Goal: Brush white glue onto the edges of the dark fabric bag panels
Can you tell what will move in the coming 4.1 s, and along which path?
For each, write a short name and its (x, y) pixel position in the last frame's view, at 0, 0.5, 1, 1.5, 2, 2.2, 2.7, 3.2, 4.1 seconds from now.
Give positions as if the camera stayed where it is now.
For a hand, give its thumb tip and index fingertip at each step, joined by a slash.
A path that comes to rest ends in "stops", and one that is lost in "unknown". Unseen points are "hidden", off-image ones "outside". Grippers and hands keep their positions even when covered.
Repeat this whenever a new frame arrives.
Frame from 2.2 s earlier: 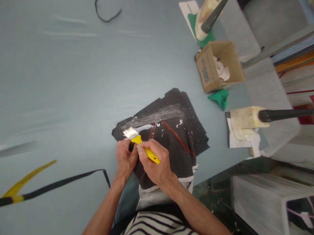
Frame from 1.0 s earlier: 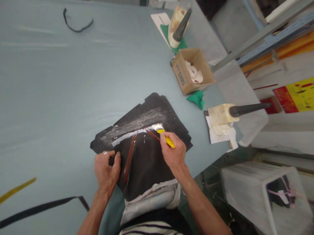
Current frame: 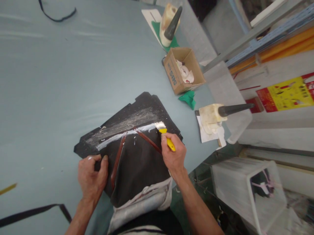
yellow-handled glue brush: (166, 135) (164, 136) (134, 146) (132, 144) (154, 136) (140, 139) (133, 145) (93, 170) (107, 176)
dark fabric bag with brown straps and white lining: (138, 168) (138, 172) (135, 173) (136, 174) (136, 174) (135, 174) (136, 175) stops
left hand: (105, 158)/(102, 159) (105, 158)/(103, 160) (103, 158)/(102, 161) (103, 159)/(102, 163) (103, 161)/(103, 163) (104, 161)/(103, 163) (103, 160)/(102, 164) (101, 163)/(99, 171) (102, 160)/(101, 163)
right hand: (164, 137)/(161, 138) (161, 137)/(159, 139) (134, 145)/(132, 148) (131, 144)/(130, 147) (149, 136)/(148, 138) (139, 139)/(137, 142) (129, 147)/(127, 150) (92, 174)/(89, 178) (107, 180)/(102, 186)

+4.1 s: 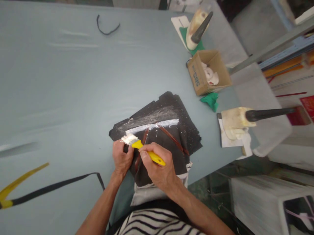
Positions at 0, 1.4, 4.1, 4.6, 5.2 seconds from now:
yellow-handled glue brush: (143, 149) (207, 131) (221, 191) (206, 172) (202, 153)
dark fabric bag with brown straps and white lining: (157, 163) (165, 163) (158, 211) (161, 191) (161, 176)
left hand: (130, 143)/(128, 146) (181, 145)/(173, 143) (113, 181)/(129, 176) (143, 187)/(136, 166) (137, 154)/(132, 151)
right hand: (144, 152)/(139, 155) (207, 131)/(200, 129) (222, 194)/(206, 179) (206, 175)/(196, 170) (197, 154)/(191, 155)

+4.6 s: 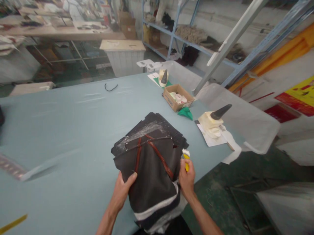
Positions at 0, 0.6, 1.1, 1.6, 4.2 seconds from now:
yellow-handled glue brush: (186, 161) (181, 148) (173, 130) (159, 132) (145, 138)
dark fabric bag with brown straps and white lining: (151, 181) (152, 171) (155, 164) (150, 167) (149, 165)
left hand: (134, 171)/(132, 165) (132, 155)/(129, 158) (133, 154)/(129, 159) (133, 155)/(131, 160) (129, 156)/(134, 159)
right hand: (184, 161)/(182, 163) (176, 148)/(175, 152) (178, 133)/(172, 130) (158, 134)/(157, 135) (142, 140)/(141, 142)

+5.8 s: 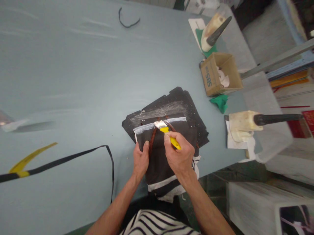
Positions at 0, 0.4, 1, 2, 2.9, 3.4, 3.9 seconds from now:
yellow-handled glue brush: (168, 134) (158, 136) (173, 132) (199, 124) (197, 124) (142, 150) (188, 131)
right hand: (167, 135)/(164, 136) (159, 138)/(155, 141) (175, 132)/(171, 134) (196, 125)/(191, 127) (197, 124)/(192, 125) (142, 153)/(137, 156) (186, 134)/(182, 133)

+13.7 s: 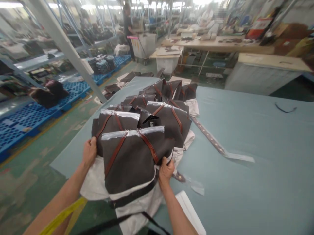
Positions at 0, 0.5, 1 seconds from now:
dark fabric bag with brown straps and white lining: (135, 173) (135, 169) (146, 168)
left hand: (95, 135)/(99, 142) (118, 170)/(112, 166) (130, 162)/(127, 160)
right hand: (166, 155)/(164, 158) (165, 159)/(166, 157) (172, 153)/(171, 155)

